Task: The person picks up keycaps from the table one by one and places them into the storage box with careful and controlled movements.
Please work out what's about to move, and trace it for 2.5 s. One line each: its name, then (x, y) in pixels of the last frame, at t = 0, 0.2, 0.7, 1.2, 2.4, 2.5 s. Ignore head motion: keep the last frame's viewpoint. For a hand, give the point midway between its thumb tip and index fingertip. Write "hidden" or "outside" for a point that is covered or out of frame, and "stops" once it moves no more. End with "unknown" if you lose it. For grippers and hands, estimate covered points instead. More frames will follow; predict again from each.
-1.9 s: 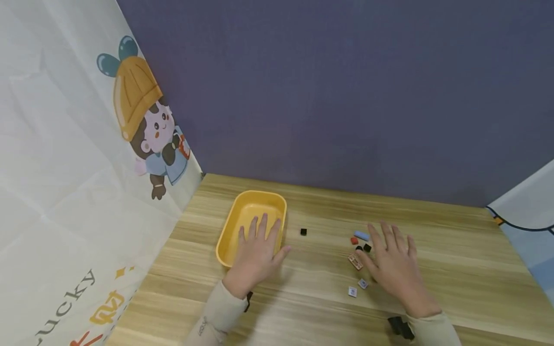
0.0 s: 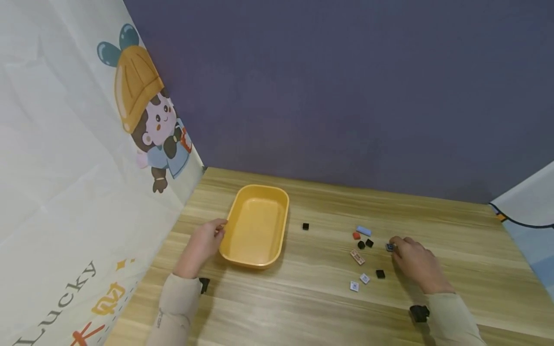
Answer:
dark gray-blue square keycap: (390, 247) (389, 248) (384, 246) (360, 236) (272, 217) (276, 228)
right hand: (397, 251) (397, 252) (391, 250) (365, 241) (277, 215) (283, 210)

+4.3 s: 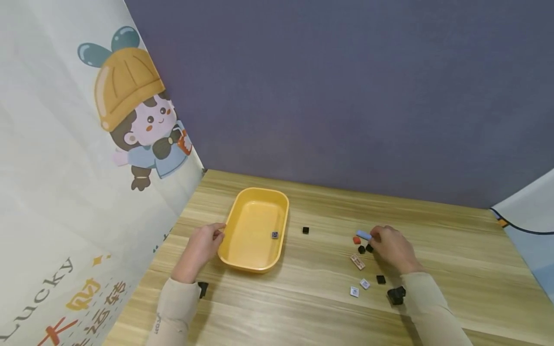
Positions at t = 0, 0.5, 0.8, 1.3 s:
long blue keycap: (364, 235) (363, 240) (357, 245) (324, 255)
left hand: (225, 231) (221, 233) (214, 237) (200, 242)
right hand: (374, 242) (372, 248) (366, 251) (327, 257)

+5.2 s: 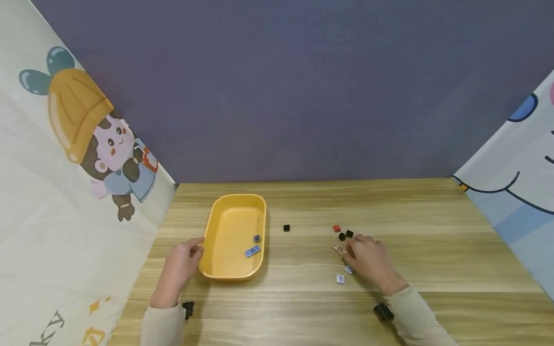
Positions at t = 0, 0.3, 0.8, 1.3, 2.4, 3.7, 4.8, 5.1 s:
long pink patterned keycap: (340, 250) (340, 249) (339, 249) (334, 237) (296, 218) (250, 239) (252, 246) (252, 246)
right hand: (351, 257) (349, 258) (350, 255) (343, 243) (304, 221) (250, 222) (303, 235) (338, 239)

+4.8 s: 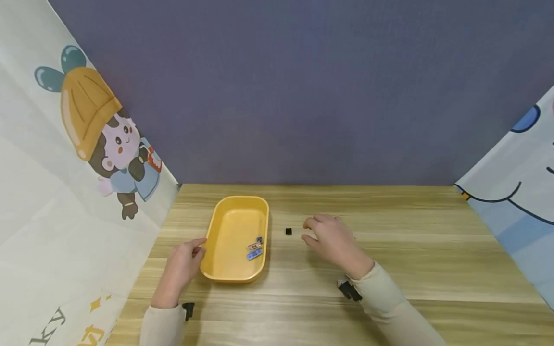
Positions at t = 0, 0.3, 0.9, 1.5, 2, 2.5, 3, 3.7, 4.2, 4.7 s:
black square keycap: (364, 267) (364, 267) (364, 267) (365, 267) (363, 265) (345, 248) (314, 230) (266, 222) (256, 224) (260, 243)
right hand: (306, 236) (340, 240) (371, 270) (372, 272) (370, 270) (350, 251) (318, 234) (270, 224) (260, 228) (260, 226)

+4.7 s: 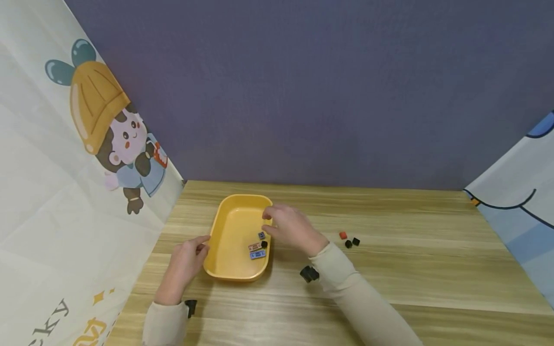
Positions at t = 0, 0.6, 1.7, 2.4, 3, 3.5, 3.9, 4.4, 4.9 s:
black square keycap: (356, 241) (356, 241) (356, 241) (356, 241) (351, 234) (329, 225) (301, 218) (268, 220) (250, 225)
right hand: (264, 226) (300, 225) (364, 242) (363, 247) (357, 241) (334, 229) (306, 221) (273, 222) (255, 229)

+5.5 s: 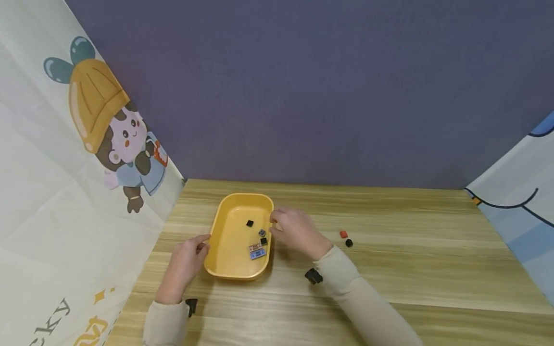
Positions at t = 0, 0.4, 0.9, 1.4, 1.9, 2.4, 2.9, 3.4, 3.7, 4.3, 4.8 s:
white square keycap with blue print: (355, 276) (355, 276) (355, 276) (355, 276) (355, 277) (353, 275) (352, 274) (331, 253) (308, 239) (265, 225) (257, 224)
right hand: (272, 228) (306, 231) (344, 238) (363, 262) (361, 281) (361, 283) (360, 280) (337, 258) (314, 244) (268, 227) (261, 226)

